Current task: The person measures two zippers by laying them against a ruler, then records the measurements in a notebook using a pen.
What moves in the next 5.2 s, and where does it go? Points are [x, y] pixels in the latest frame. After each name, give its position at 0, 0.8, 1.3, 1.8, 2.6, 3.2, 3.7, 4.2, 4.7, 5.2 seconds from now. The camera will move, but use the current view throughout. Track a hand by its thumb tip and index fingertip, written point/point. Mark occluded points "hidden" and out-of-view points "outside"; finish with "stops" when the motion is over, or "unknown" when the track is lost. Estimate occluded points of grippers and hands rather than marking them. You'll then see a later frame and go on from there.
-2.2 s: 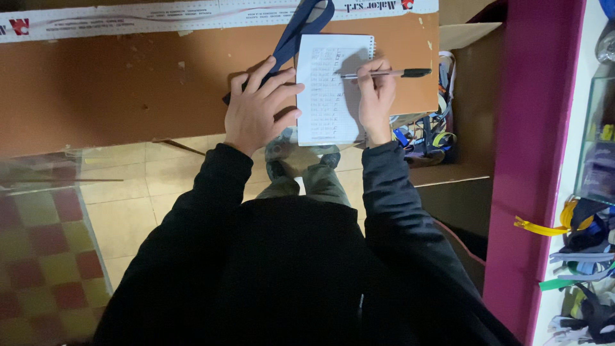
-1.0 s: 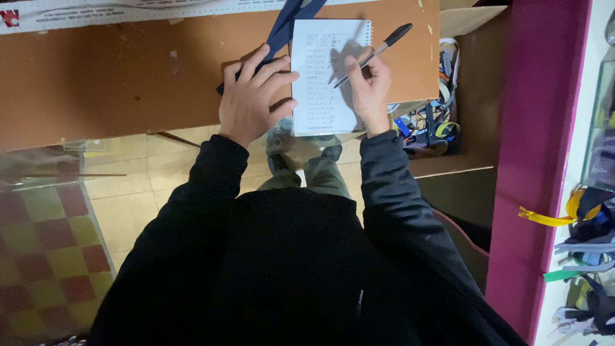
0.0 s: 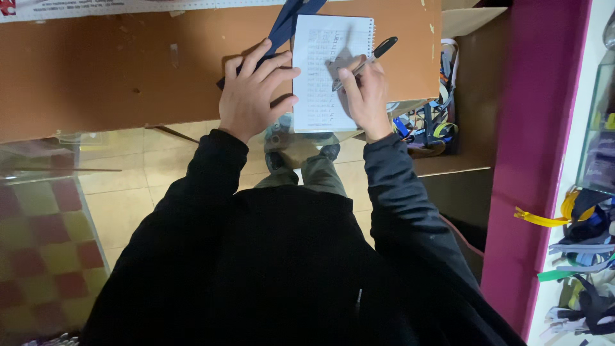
black-capped ballpoint pen: [365, 62] [414, 41] [384, 49] stops
navy blue zipper: [283, 26] [288, 22] [289, 12] [441, 23] [413, 283] [430, 291] [459, 319] [492, 310] [508, 328] outside
left hand: [294, 93]/[297, 73] [279, 72]/[272, 52] [264, 46]/[259, 44] [401, 59]/[405, 49] [466, 301]/[455, 292] outside outside outside outside outside
right hand: [344, 69]/[348, 81] [390, 51]/[400, 68] [374, 71]/[387, 60] [411, 86]/[415, 69] [467, 293]/[462, 279] outside outside outside outside outside

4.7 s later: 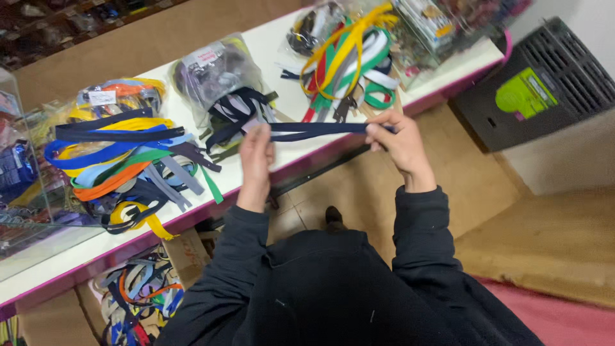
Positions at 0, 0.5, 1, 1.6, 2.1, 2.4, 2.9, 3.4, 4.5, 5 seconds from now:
navy blue zipper: [319, 130] [326, 58] [327, 77] [341, 55] [341, 55] [341, 55] hidden hidden hidden hidden
orange zipper: hidden hidden hidden hidden [157, 300] [157, 300] [157, 300] [157, 300] outside outside
left hand: [264, 127]/[267, 130] [309, 92]/[300, 91] [332, 97]/[314, 87] [335, 119]/[333, 129] [266, 261]/[277, 281] [219, 343]/outside [176, 336]/[167, 332] [206, 285]/[199, 283] outside outside
right hand: [366, 130]/[363, 123] [358, 23]/[362, 20] [346, 44]/[350, 30] [357, 86]/[343, 94] [272, 202]/[271, 203] [199, 332]/[216, 324] outside outside/[177, 340] outside outside

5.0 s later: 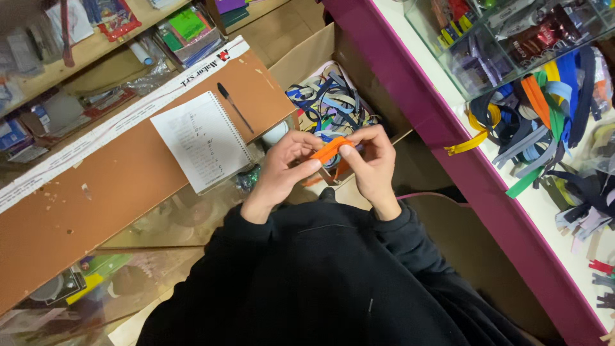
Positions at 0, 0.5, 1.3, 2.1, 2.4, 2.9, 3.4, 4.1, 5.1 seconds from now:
orange zipper: [331, 151] [322, 150] [289, 135] [218, 134] [211, 130] [203, 106] [205, 117] [192, 107] [180, 115]
left hand: [321, 160]/[319, 140] [295, 156]/[287, 131] [282, 174]/[284, 171] [106, 192]/[107, 193] [113, 187]/[122, 190] [197, 154]/[195, 160] [165, 158]/[162, 166] [106, 156]/[97, 159] [154, 150]/[129, 136]
right hand: [339, 147]/[348, 138] [335, 151]/[345, 144] [277, 133]/[281, 130] [281, 95]/[281, 94] [274, 88]/[272, 94] [239, 101]/[234, 109] [242, 91]/[239, 96] [241, 64]/[257, 70] [217, 97]/[226, 72]

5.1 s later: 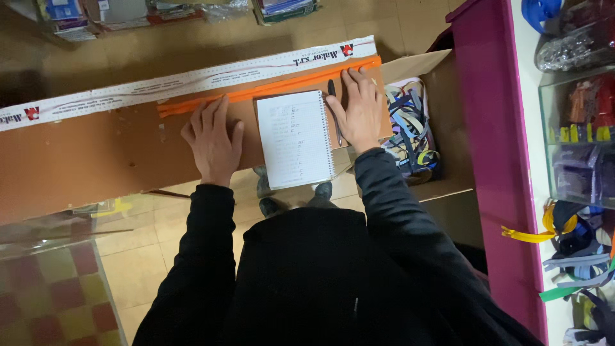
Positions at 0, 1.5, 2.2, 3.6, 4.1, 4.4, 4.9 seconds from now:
black-capped ballpoint pen: [335, 112] [335, 112] [335, 112] [335, 112] [375, 119] [359, 122] [355, 128]
left hand: [242, 121]/[225, 98] [235, 117]/[210, 99] [237, 115]/[202, 99] [292, 180]/[296, 159] [292, 173]/[298, 160] [292, 172]/[294, 159] [293, 176]/[292, 161]
right hand: [326, 96]/[342, 73] [326, 94]/[341, 72] [328, 93]/[343, 71] [337, 117]/[347, 113] [363, 118]/[360, 123] [360, 114]/[342, 115] [324, 124]/[344, 118]

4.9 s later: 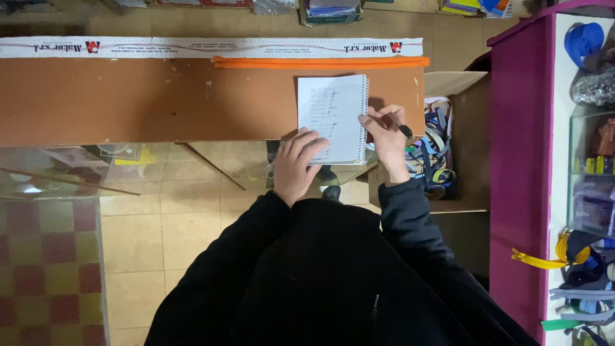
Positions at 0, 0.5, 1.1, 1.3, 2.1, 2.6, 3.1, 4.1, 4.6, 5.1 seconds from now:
black-capped ballpoint pen: [392, 122] [406, 120] [377, 128] [386, 114] [398, 113] [393, 112] [391, 105] [390, 88] [376, 98] [371, 98]
white spiral notebook: [332, 119] [357, 112] [335, 121] [334, 119] [345, 117] [338, 119] [335, 107] [337, 116] stops
left hand: [324, 157]/[327, 141] [336, 160]/[326, 136] [340, 155]/[349, 160] [345, 154]/[351, 159] [358, 153]/[360, 161] [347, 156]/[349, 164] [318, 138]/[319, 148] [308, 114]/[305, 115] [310, 115]/[310, 106] [311, 115]/[311, 106]
right hand: [362, 115]/[382, 113] [375, 115]/[396, 108] [351, 118]/[363, 111] [364, 108]/[380, 97] [390, 93]/[390, 99] [373, 97]/[388, 99] [374, 96]/[389, 90] [402, 91]/[393, 76] [363, 96]/[358, 106] [357, 96]/[354, 106]

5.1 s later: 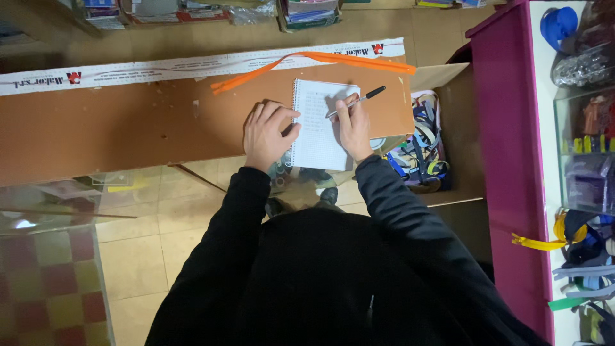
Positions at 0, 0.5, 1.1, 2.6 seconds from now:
black-capped ballpoint pen: [356, 102] [354, 103] [354, 103] [377, 99]
right hand: [341, 101]/[340, 110] [339, 101]/[339, 113] [339, 102]/[339, 112] [366, 104]/[379, 109]

